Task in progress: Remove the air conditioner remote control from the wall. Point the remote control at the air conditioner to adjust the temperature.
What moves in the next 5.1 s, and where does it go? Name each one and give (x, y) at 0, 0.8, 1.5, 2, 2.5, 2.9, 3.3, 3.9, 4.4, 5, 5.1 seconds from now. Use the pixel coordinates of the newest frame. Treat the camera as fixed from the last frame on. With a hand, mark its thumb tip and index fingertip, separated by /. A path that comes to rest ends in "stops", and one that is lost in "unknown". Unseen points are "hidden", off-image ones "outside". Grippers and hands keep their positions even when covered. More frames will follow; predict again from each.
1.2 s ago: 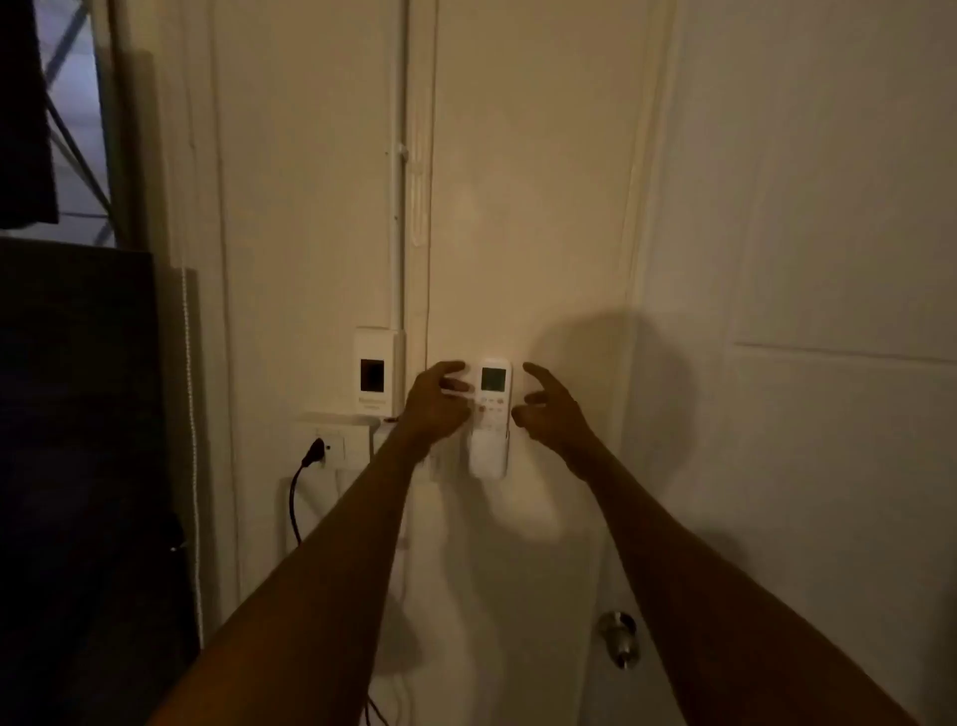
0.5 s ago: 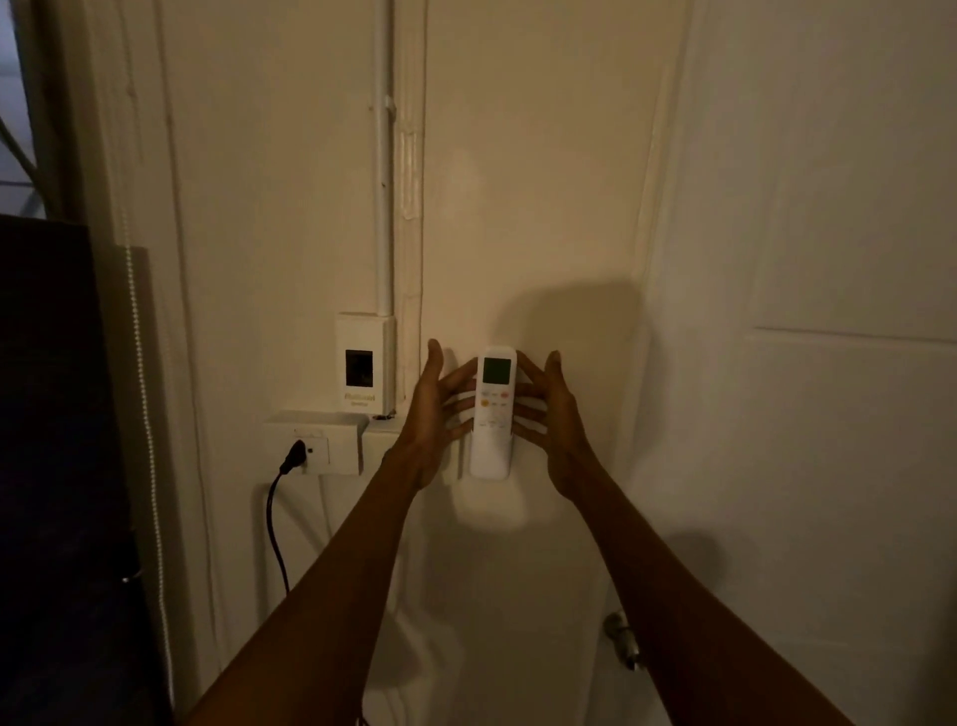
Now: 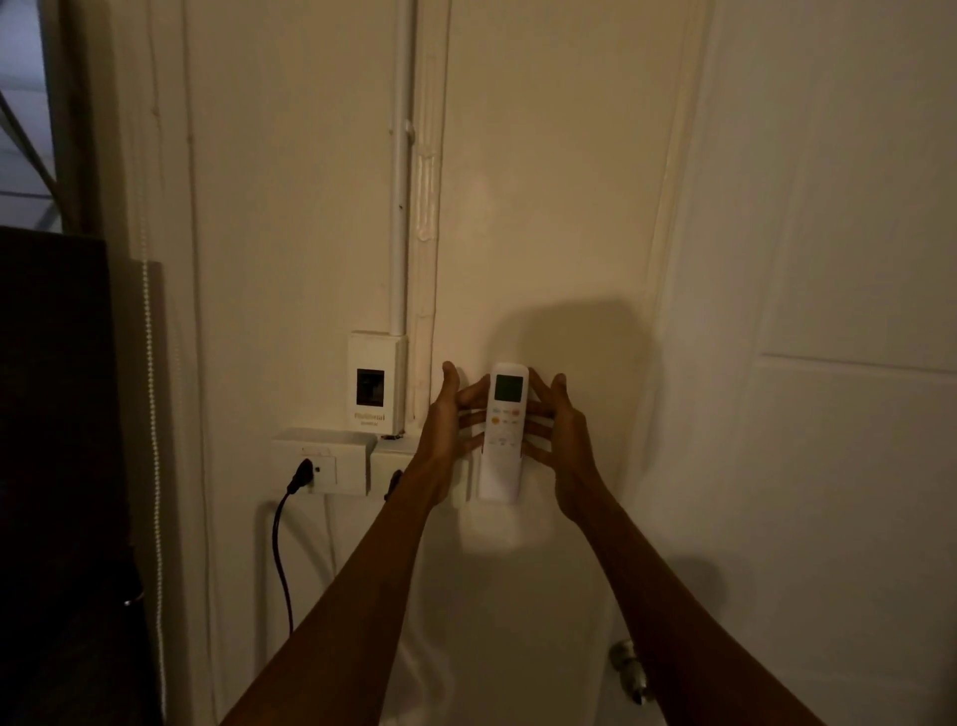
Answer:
white air conditioner remote control: (504, 428) (512, 354) (558, 391) (360, 619) hidden hidden hidden hidden hidden hidden hidden
left hand: (452, 364)/(496, 378) (511, 377)/(491, 294) (557, 426)/(531, 275) (348, 703)/(294, 260) unknown
right hand: (555, 380)/(524, 381) (521, 355)/(547, 284) (554, 406)/(620, 259) (377, 623)/(547, 213) unknown

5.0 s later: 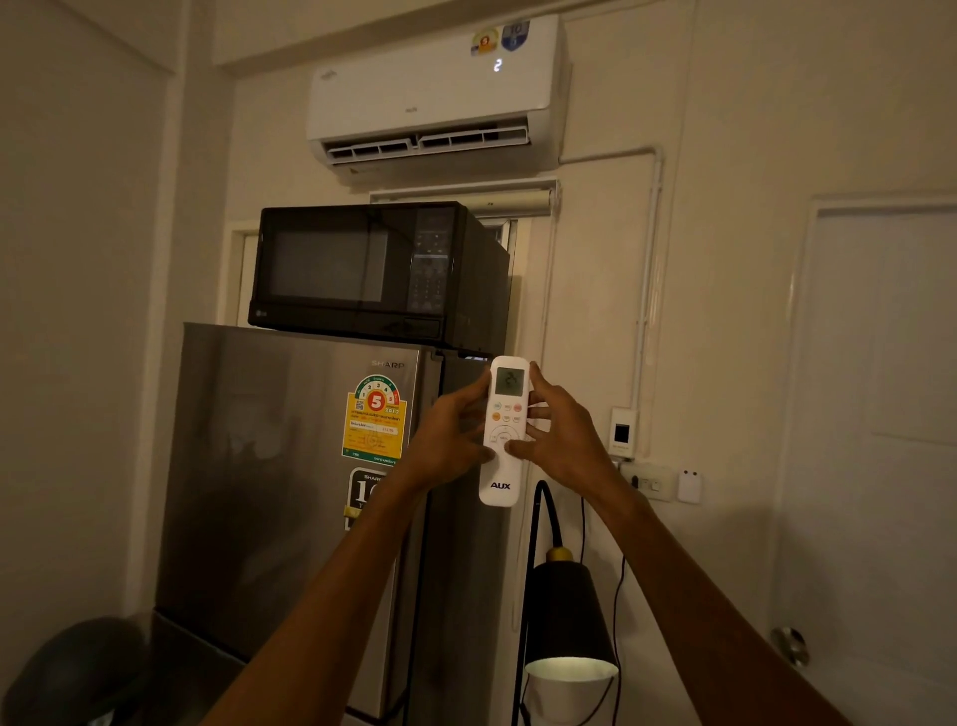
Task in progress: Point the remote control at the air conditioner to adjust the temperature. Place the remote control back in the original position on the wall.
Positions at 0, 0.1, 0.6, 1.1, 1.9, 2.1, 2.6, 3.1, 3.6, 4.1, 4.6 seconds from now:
white air conditioner remote control: (505, 431) (504, 432) (501, 435) (508, 429) (543, 419) (548, 413) (605, 402) (686, 405) (714, 412) (696, 437) (693, 458)
left hand: (494, 449)/(492, 376) (496, 449)/(493, 376) (489, 452)/(487, 377) (496, 446)/(495, 376) (534, 433)/(530, 370) (542, 425)/(536, 363) (598, 414)/(594, 357) (684, 415)/(675, 366) (712, 420)/(705, 380) (693, 440)/(688, 406) (691, 456)/(681, 419)
right hand: (504, 440)/(529, 372) (505, 442)/(530, 368) (503, 445)/(524, 368) (509, 437)/(531, 366) (541, 425)/(565, 358) (546, 419)/(570, 354) (603, 410)/(625, 349) (684, 412)/(703, 358) (711, 418)/(732, 377) (690, 436)/(713, 406) (691, 448)/(710, 415)

